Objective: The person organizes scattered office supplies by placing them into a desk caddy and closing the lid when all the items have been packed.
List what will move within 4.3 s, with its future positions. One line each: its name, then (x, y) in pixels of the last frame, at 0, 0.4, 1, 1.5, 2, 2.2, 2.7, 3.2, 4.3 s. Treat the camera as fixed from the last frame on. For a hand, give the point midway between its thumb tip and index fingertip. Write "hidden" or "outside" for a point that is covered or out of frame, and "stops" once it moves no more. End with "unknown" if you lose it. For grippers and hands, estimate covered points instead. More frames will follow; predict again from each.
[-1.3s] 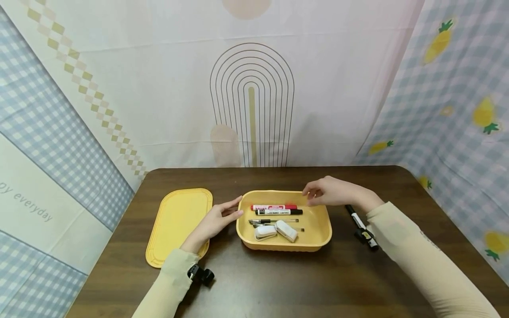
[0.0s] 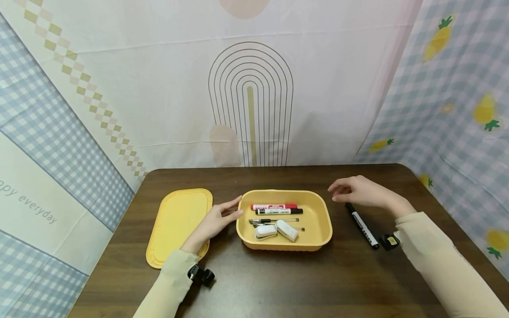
right hand: (332, 196) (336, 195) (346, 201) (349, 205) (350, 209) (351, 210) (350, 212) (350, 213) (352, 206)

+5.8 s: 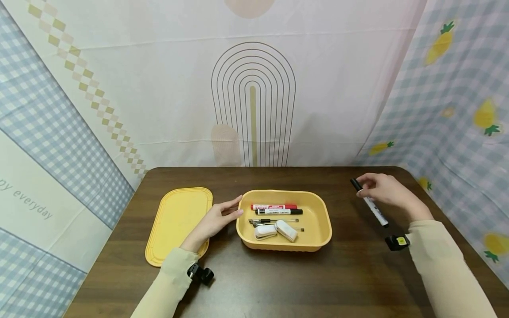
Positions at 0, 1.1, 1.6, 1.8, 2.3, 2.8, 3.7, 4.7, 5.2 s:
white marker with black cap: (370, 202) (348, 190) (331, 182) (324, 178) (314, 176) (306, 185) (296, 196) (293, 206) (291, 208)
right hand: (357, 188) (335, 177) (319, 169) (313, 165) (304, 163) (293, 174) (282, 189) (278, 203) (277, 205)

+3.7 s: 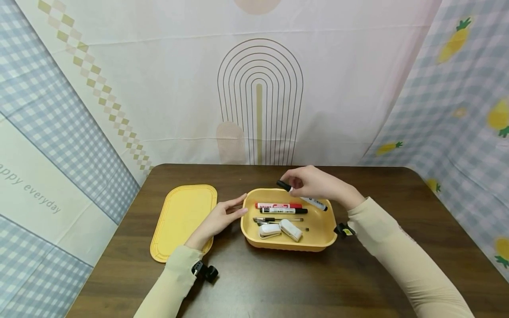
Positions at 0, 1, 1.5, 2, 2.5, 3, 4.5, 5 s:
white marker with black cap: (302, 196) (298, 206) (297, 208) (296, 211) (293, 216) (293, 216) (293, 221) (293, 221)
right hand: (287, 189) (283, 202) (282, 204) (281, 208) (280, 212) (279, 212) (278, 210) (282, 194)

